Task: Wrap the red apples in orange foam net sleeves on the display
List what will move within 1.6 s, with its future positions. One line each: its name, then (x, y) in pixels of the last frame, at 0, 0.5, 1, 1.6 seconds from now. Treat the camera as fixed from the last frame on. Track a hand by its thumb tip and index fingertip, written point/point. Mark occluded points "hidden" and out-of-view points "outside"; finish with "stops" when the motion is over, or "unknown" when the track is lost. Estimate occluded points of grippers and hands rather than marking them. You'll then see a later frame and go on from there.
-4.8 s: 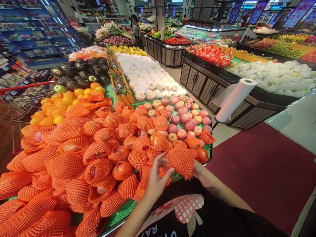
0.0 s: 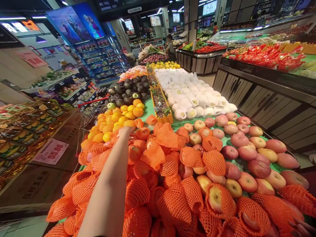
bunch of empty orange foam nets: hidden (143, 120) (142, 112) (157, 177)

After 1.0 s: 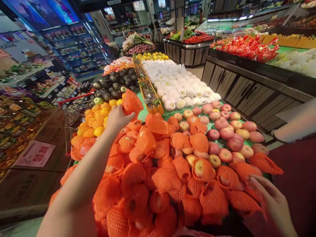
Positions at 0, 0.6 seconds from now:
bunch of empty orange foam nets: (132, 103) (147, 149)
left hand: (134, 114)/(127, 112) (151, 163)/(138, 150)

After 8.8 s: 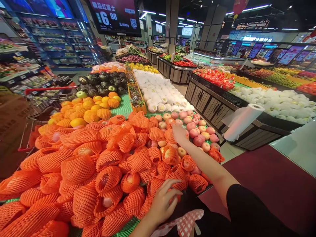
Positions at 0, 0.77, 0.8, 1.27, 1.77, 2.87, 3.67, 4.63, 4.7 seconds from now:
orange foam net sleeve: hidden (149, 151) (150, 157) (183, 184) (199, 191) (207, 164) (209, 154) (214, 162) (213, 162)
left hand: (172, 195)/(182, 196) (154, 180)/(150, 172) (156, 180)/(151, 171) (179, 192)/(172, 184) (188, 196)/(187, 194) (193, 159)/(186, 162) (209, 166)/(207, 165) (214, 179)/(216, 183) (215, 180)/(216, 183)

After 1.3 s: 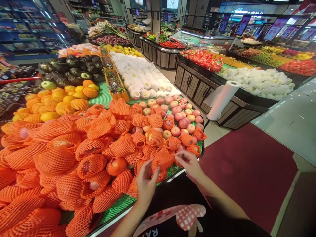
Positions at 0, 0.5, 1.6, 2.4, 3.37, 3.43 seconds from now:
orange foam net sleeve: (163, 159) (179, 164) (187, 140) (188, 132) (194, 139) (194, 139)
left hand: (158, 166)/(154, 161) (168, 169)/(168, 168) (173, 138)/(169, 141) (189, 142)/(187, 141) (194, 153)/(195, 156) (194, 154)/(195, 156)
right hand: (175, 157)/(174, 157) (181, 166)/(183, 161) (199, 144)/(193, 144) (205, 148)/(187, 139) (195, 134)/(190, 134) (196, 134)/(189, 133)

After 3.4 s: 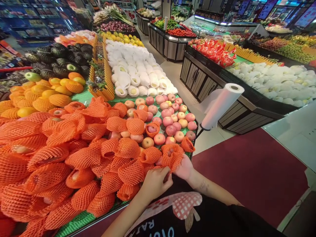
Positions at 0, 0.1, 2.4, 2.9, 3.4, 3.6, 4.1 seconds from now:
orange foam net sleeve: (172, 156) (171, 157) (167, 168) (158, 168) (161, 189) (161, 188) (161, 186)
red apple: hidden hidden (155, 168) (140, 164) (152, 167) (152, 165) (153, 173)
left hand: (167, 175)/(167, 180) (167, 177)/(167, 181) (160, 175)/(153, 157) (136, 171)/(135, 163) (146, 175)/(149, 161) (145, 174)/(147, 160) (160, 179)/(157, 163)

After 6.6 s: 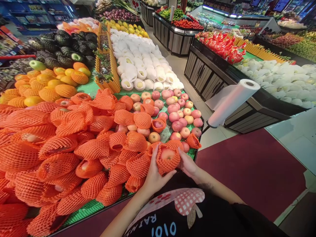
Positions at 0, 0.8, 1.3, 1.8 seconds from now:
orange foam net sleeve: (168, 159) (165, 159) (158, 159) (164, 148)
red apple: (168, 157) (160, 159) (156, 158) (164, 148)
left hand: (172, 169)/(157, 147) (169, 170)/(152, 148) (168, 166)/(143, 150) (168, 162)/(163, 147)
right hand: (176, 147)/(170, 149) (170, 170)/(171, 167) (168, 159)/(170, 156) (161, 157)/(165, 140)

